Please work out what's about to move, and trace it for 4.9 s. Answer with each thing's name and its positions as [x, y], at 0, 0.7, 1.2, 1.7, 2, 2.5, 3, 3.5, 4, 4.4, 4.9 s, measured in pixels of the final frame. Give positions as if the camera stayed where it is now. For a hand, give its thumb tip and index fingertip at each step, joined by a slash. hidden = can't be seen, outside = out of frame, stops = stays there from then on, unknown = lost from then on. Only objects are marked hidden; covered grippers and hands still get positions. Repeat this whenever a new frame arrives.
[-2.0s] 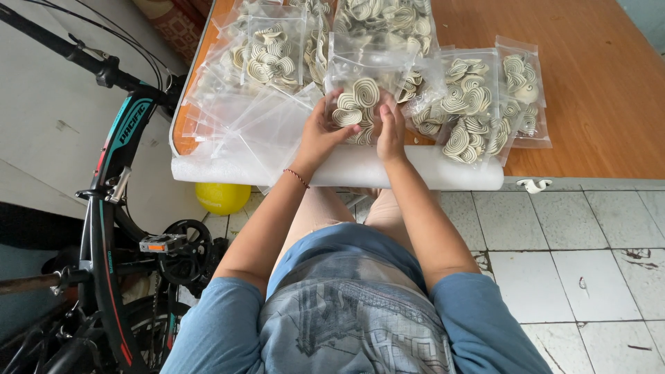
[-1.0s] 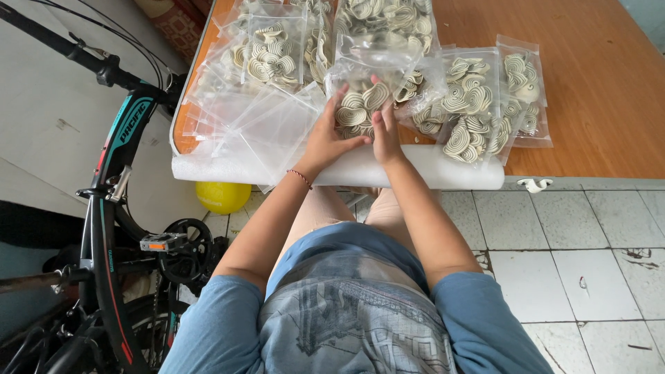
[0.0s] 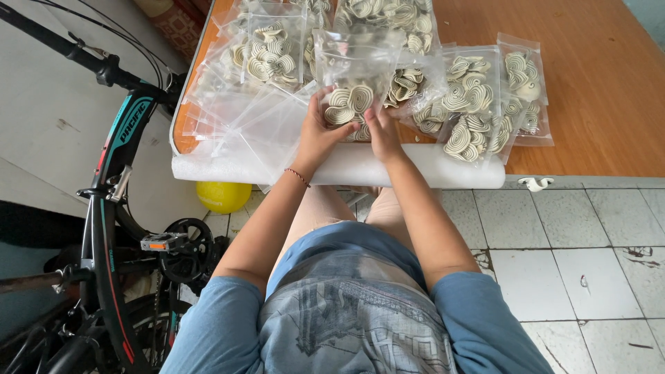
small clear zip bag of spiral crackers: [351, 91] [358, 97] [358, 96] [359, 96] [362, 94] [363, 100] [408, 88] [354, 104] [326, 109] stops
left hand: [363, 126]/[339, 91] [367, 133]/[343, 90] [360, 131]/[345, 112] [361, 130]/[348, 105] [363, 131]/[343, 93] [364, 123]/[346, 109] [375, 142]/[358, 104] [324, 123]/[327, 94] [292, 130]/[300, 92] [290, 134]/[300, 96] [287, 134]/[300, 96]
right hand: [365, 109]/[363, 96] [378, 103]/[364, 84] [360, 114]/[362, 92] [354, 117]/[366, 95] [352, 114]/[363, 102] [390, 95]/[380, 90] [432, 97]/[418, 96] [448, 109]/[446, 88] [396, 90]/[393, 80] [371, 100]/[376, 97] [364, 106]/[376, 105]

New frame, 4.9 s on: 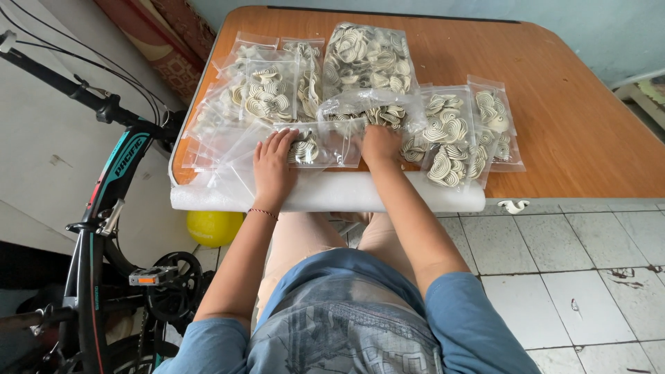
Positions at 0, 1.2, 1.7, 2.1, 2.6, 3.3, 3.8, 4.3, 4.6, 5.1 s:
round spiral cracker: hidden hidden hidden hidden hidden [374, 125] [354, 129] [346, 130] [349, 129] [329, 148]
left hand: [284, 166]/[296, 132] [287, 168]/[295, 131] [285, 167]/[297, 132] [288, 168]/[297, 133] [285, 168]/[294, 131] [280, 163]/[289, 129] [284, 167]/[287, 129] [313, 174]/[299, 134] [313, 170]/[298, 132] [307, 164]/[293, 131]
right hand: [354, 140]/[365, 139] [366, 133]/[366, 130] [357, 138]/[365, 133] [357, 140]/[364, 138] [358, 134]/[363, 129] [371, 130]/[375, 120] [354, 132]/[361, 124] [348, 135]/[357, 130] [350, 132]/[360, 129] [395, 115]/[374, 117]

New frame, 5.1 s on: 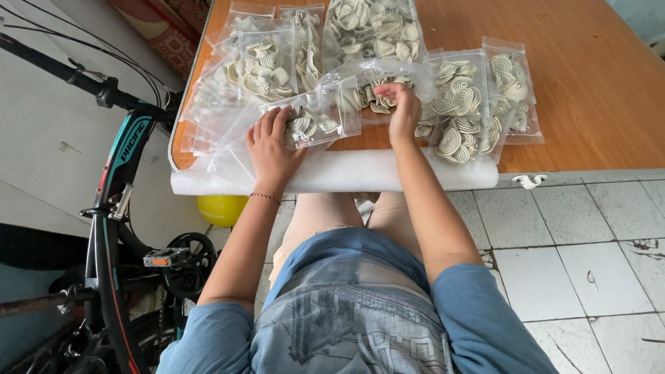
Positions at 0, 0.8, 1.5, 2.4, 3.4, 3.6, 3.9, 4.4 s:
left hand: [307, 144]/[289, 109] [295, 134]/[273, 102] [295, 135]/[276, 104] [295, 137]/[276, 105] stops
right hand: [399, 88]/[375, 90] [360, 112]/[361, 95] [367, 102]/[370, 98] [348, 120]/[347, 113] [340, 120]/[343, 93] [339, 122]/[343, 90] [357, 118]/[343, 91] [353, 98]/[352, 87]

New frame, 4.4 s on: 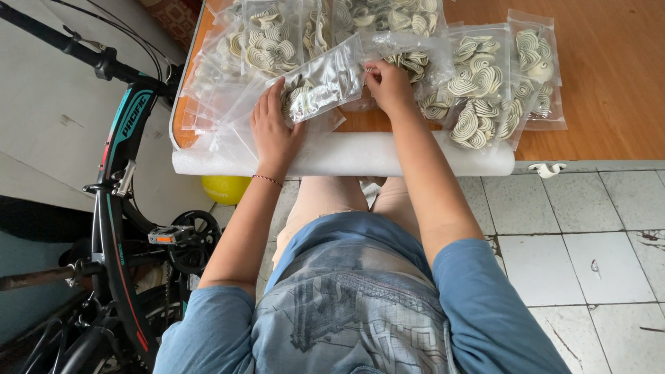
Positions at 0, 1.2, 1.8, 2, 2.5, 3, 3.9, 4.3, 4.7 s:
small spiral cracker piece: hidden hidden hidden hidden hidden [373, 84] [362, 83] [334, 106] [335, 106]
left hand: [299, 118]/[282, 81] [302, 116]/[283, 81] [301, 117]/[283, 81] [301, 118]/[284, 81] [302, 117]/[284, 83] [305, 120]/[286, 84] [312, 128]/[295, 86] [305, 126]/[297, 88] [303, 126]/[297, 87]
right hand: [365, 73]/[364, 62] [367, 93]/[363, 84] [370, 83]/[365, 86] [368, 79]/[364, 81] [366, 65]/[371, 65] [368, 69]/[371, 72] [368, 78]/[376, 77] [381, 70]/[384, 80] [411, 57]/[391, 77]

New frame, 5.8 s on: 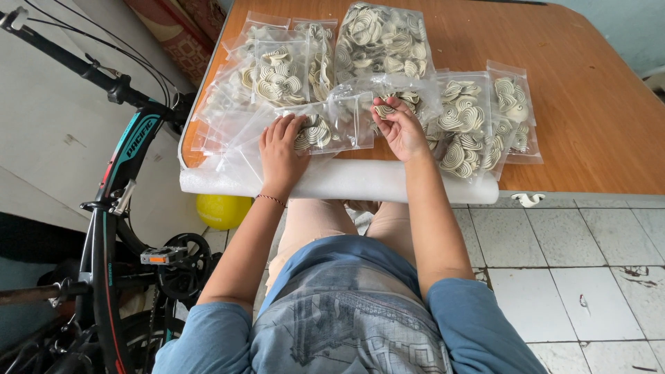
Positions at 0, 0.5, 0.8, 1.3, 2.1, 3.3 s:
small clear zip bag of spiral crackers: [325, 126] [324, 128] [325, 131] [316, 135] stops
curled spiral cracker: [384, 110] [372, 117] [358, 121] [352, 133] [345, 137] [340, 138]
left hand: [304, 154]/[302, 117] [307, 153]/[303, 118] [316, 157]/[306, 119] [334, 159]/[328, 127] [329, 152]/[323, 126] [328, 154]/[322, 126]
right hand: [386, 113]/[388, 101] [373, 123]/[374, 108] [361, 126]/[366, 117] [358, 136]/[359, 128] [350, 140]/[347, 131] [352, 137]/[355, 129]

